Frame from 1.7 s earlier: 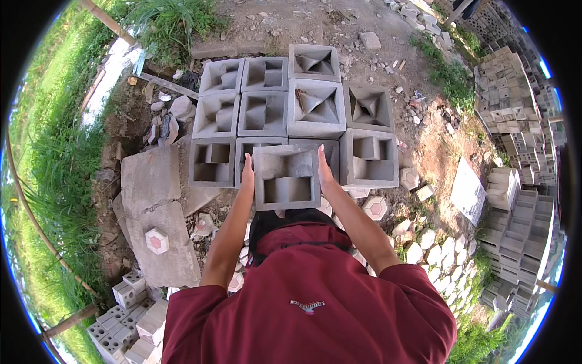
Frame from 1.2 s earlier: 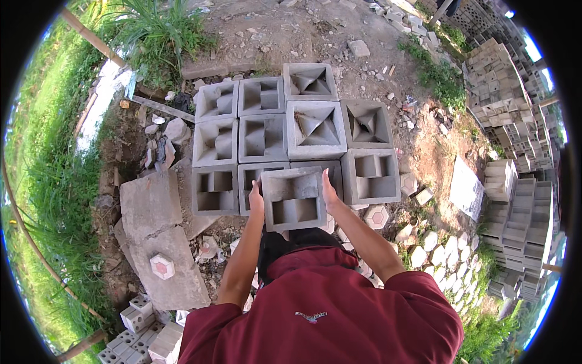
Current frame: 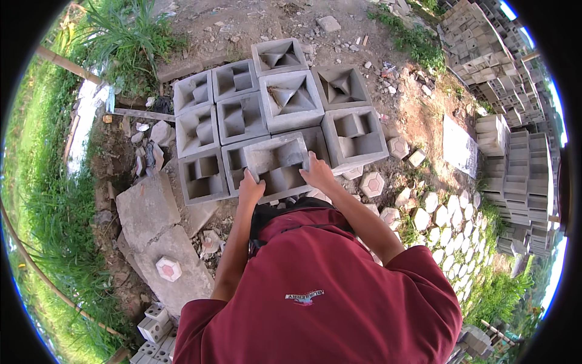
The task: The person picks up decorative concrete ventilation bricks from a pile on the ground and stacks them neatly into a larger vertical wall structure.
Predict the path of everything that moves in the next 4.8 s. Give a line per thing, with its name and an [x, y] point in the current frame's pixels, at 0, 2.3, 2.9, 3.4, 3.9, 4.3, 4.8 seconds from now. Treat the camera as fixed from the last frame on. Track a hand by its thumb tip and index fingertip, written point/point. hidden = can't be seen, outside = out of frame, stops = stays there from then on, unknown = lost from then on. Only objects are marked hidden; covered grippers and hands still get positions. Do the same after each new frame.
gray square concrete ventilation brick: [277, 167] [302, 150] [298, 148] [302, 149] stops
left hand: [263, 181]/[248, 172] [282, 164]/[273, 158] [283, 153]/[278, 155] [286, 167]/[278, 156] [286, 167]/[279, 154] [278, 157]/[280, 156] [290, 167]/[278, 154]
right hand: [304, 172]/[314, 156] [314, 168]/[315, 169] [326, 164]/[324, 173] [321, 167]/[323, 168] [322, 166]/[325, 168] stops

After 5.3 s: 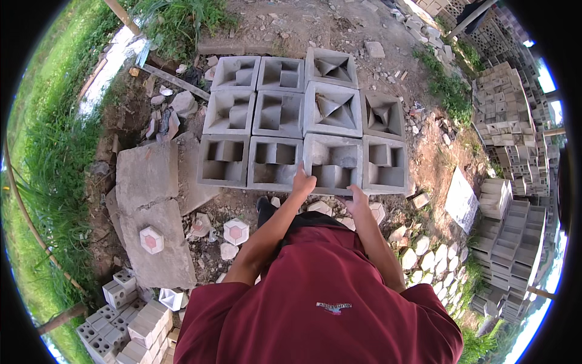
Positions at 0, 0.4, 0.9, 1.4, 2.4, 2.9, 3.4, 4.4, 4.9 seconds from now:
left hand: [311, 178]/[301, 162] [312, 178]/[300, 161] [310, 169]/[305, 169] [283, 168]/[287, 169] [197, 204]/[203, 205] [146, 172]/[153, 172] [146, 134]/[151, 136] [154, 61]/[157, 66] [174, 48]/[176, 53]
right hand: [350, 186]/[348, 186] [346, 185]/[345, 186] [356, 186]/[346, 188] [336, 187]/[332, 191] [219, 195]/[226, 191] [184, 166]/[195, 164] [171, 127]/[181, 127] [178, 75]/[186, 79] [203, 68]/[214, 73]

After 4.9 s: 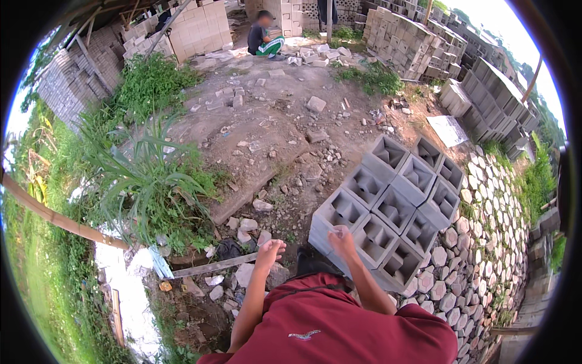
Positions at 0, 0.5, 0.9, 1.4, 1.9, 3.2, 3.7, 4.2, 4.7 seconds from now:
gray square concrete ventilation brick: [342, 210] [342, 210] [342, 210] [342, 210] [342, 231] [309, 228] [299, 235] [300, 265] [352, 297]
left hand: [278, 240]/[282, 243] [300, 191]/[300, 194] [331, 185]/[329, 188] [329, 188]/[327, 191] [335, 212]/[333, 211] [334, 210]/[319, 219] [321, 231]/[310, 240] [324, 252]/[314, 260] [374, 276]/[363, 286]
right hand: [329, 232]/[335, 228] [320, 200]/[340, 192] [319, 209]/[332, 209] [332, 230]/[335, 239] [334, 234]/[334, 247] [295, 241]/[297, 252] [282, 279]/[284, 279] [289, 300]/[295, 292] [338, 333]/[343, 322]

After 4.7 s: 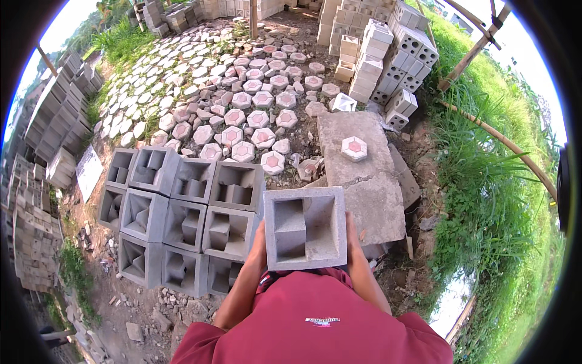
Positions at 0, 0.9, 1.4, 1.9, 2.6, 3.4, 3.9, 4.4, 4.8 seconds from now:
gray square concrete ventilation brick: [305, 228] [312, 80] [276, 48] [245, 26] [218, 9] [200, 1] outside outside outside
left hand: [267, 217]/[283, 219] [274, 99]/[287, 104] [248, 68]/[260, 72] [225, 42]/[233, 45] [202, 29]/[209, 30] [190, 13]/[195, 13] [186, 10]/[190, 10] [184, 5]/[188, 5] [183, 2]/[187, 3]
right hand: [347, 213]/[330, 214] [338, 87]/[325, 101] [300, 46]/[288, 59] [267, 29]/[260, 37] [231, 10]/[225, 16] [215, 4]/[210, 8] outside/[202, 3] outside outside

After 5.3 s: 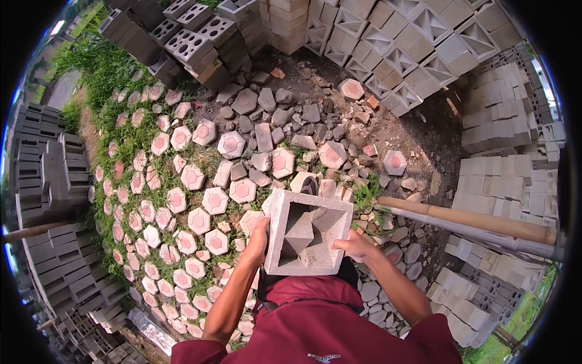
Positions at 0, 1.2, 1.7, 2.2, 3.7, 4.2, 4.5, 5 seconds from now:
gray square concrete ventilation brick: [307, 234] [333, 102] [316, 65] [314, 71] [307, 57] stops
left hand: [267, 217]/[281, 219] [300, 96]/[305, 99] [287, 67]/[296, 69] [293, 74]/[302, 73] [292, 54]/[296, 57] [293, 25]/[297, 30] outside outside
right hand: [334, 244]/[328, 233] [351, 109]/[350, 111] [331, 66]/[329, 69] [324, 71]/[324, 73] [313, 59]/[314, 62] [311, 26]/[308, 31] outside/[309, 4] outside

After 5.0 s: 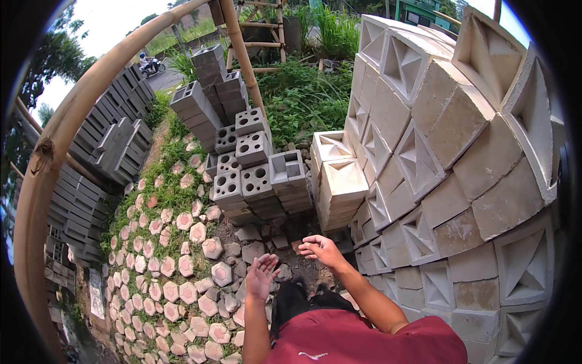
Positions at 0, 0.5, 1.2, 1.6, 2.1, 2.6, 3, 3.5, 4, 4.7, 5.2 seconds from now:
left hand: [255, 259]/[268, 255] [258, 283]/[264, 280] [224, 338]/[231, 334] [181, 362]/[185, 357] [144, 355]/[148, 351] outside outside outside outside unknown
right hand: [307, 244]/[304, 241] [291, 275]/[289, 274] [237, 317]/[239, 315] [187, 339]/[189, 338] [139, 323]/[139, 325] [123, 346]/[125, 347] outside outside outside unknown

